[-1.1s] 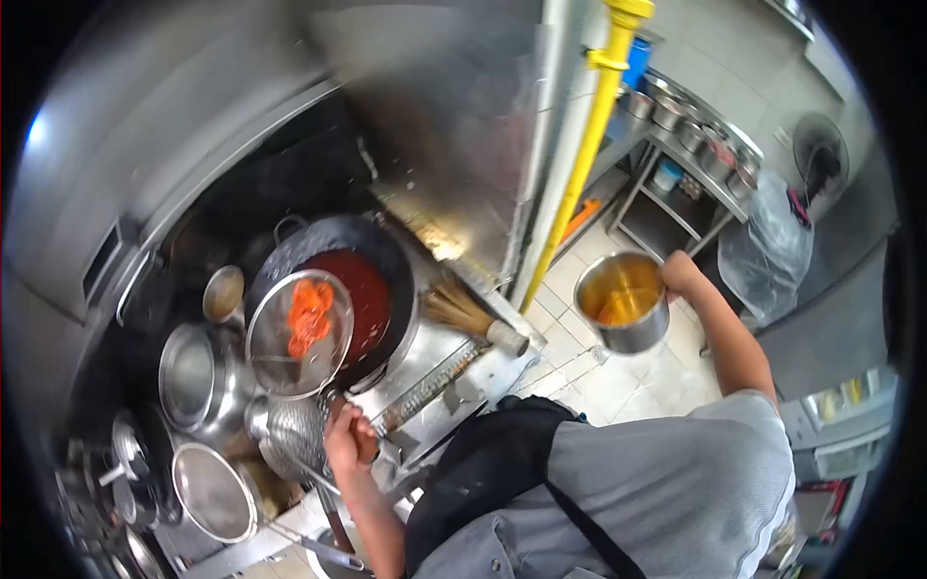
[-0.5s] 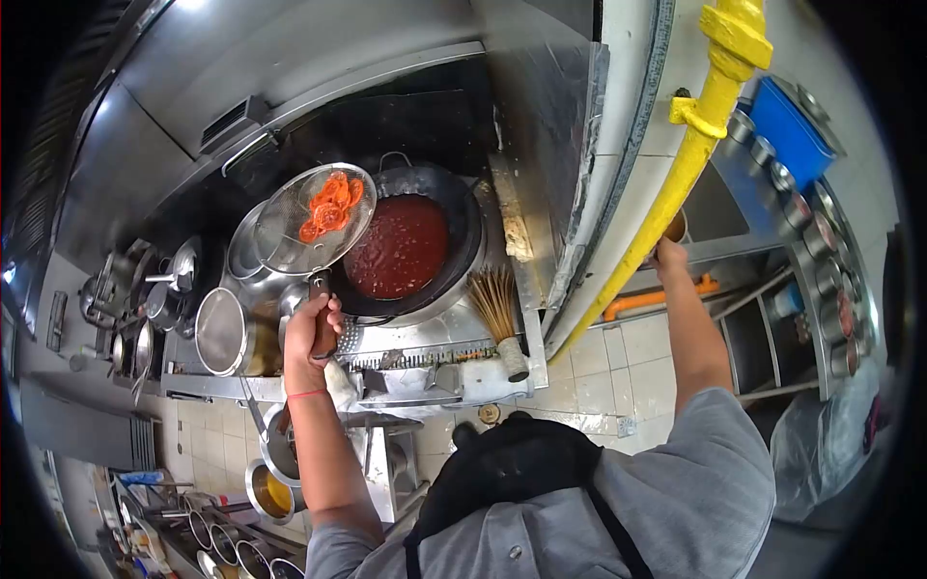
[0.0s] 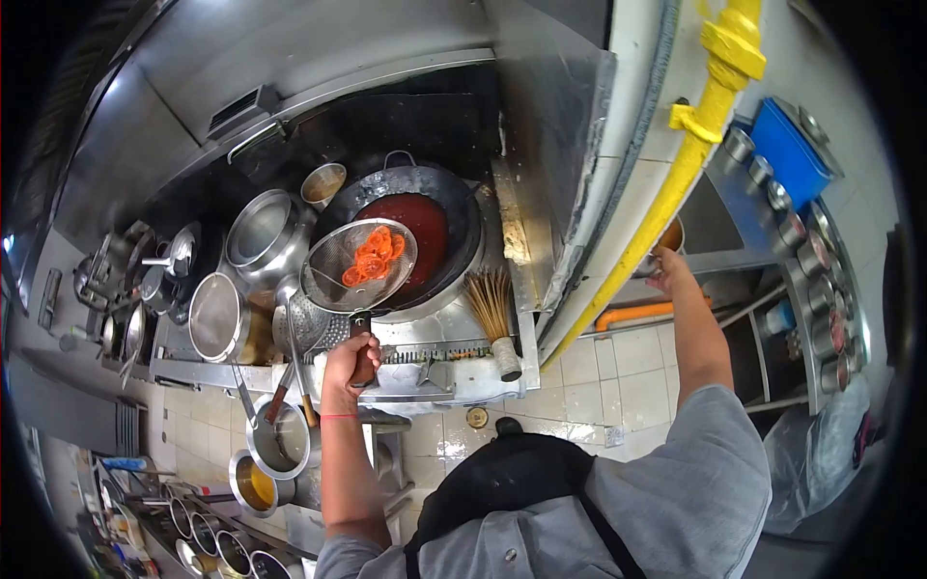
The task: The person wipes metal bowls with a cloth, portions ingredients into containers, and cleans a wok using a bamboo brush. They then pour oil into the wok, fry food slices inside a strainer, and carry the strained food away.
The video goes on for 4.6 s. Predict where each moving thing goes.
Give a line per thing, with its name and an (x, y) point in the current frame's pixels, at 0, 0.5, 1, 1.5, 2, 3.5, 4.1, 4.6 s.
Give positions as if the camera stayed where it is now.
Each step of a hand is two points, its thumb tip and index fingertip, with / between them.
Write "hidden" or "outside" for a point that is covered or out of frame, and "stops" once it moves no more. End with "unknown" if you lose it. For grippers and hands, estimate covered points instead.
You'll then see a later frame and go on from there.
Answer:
wire mesh strainer with wooden handle: (359, 268) (360, 267) (384, 349) outside outside hidden hidden hidden
bunch of red-orange food slices: (374, 256) (371, 259) (390, 333) outside outside hidden hidden hidden
left hand: (366, 336)/(368, 339) (378, 332)/(381, 336) (455, 425)/(458, 428) outside (767, 566)/(765, 565) unknown
right hand: (653, 249)/(651, 255) (649, 300)/(650, 307) (565, 402)/(569, 400) (571, 390)/(563, 387) (597, 523)/(589, 521) unknown

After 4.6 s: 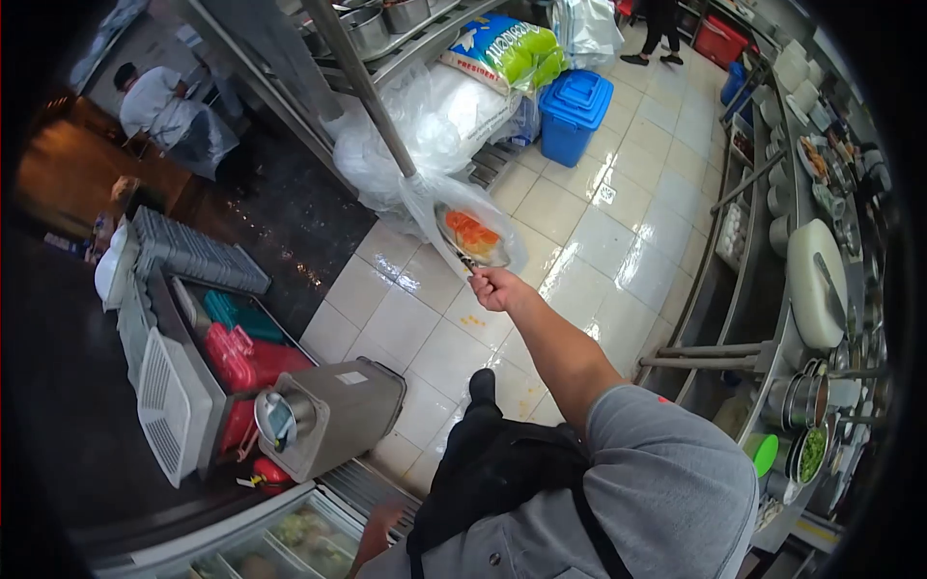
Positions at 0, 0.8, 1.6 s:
wire mesh strainer with wooden handle: (469, 239) (522, 337) outside
left hand: (406, 507)/(406, 510) (387, 428)/(390, 424) (636, 540)/(629, 533)
right hand: (474, 272)/(478, 277) (536, 419)/(539, 429) outside

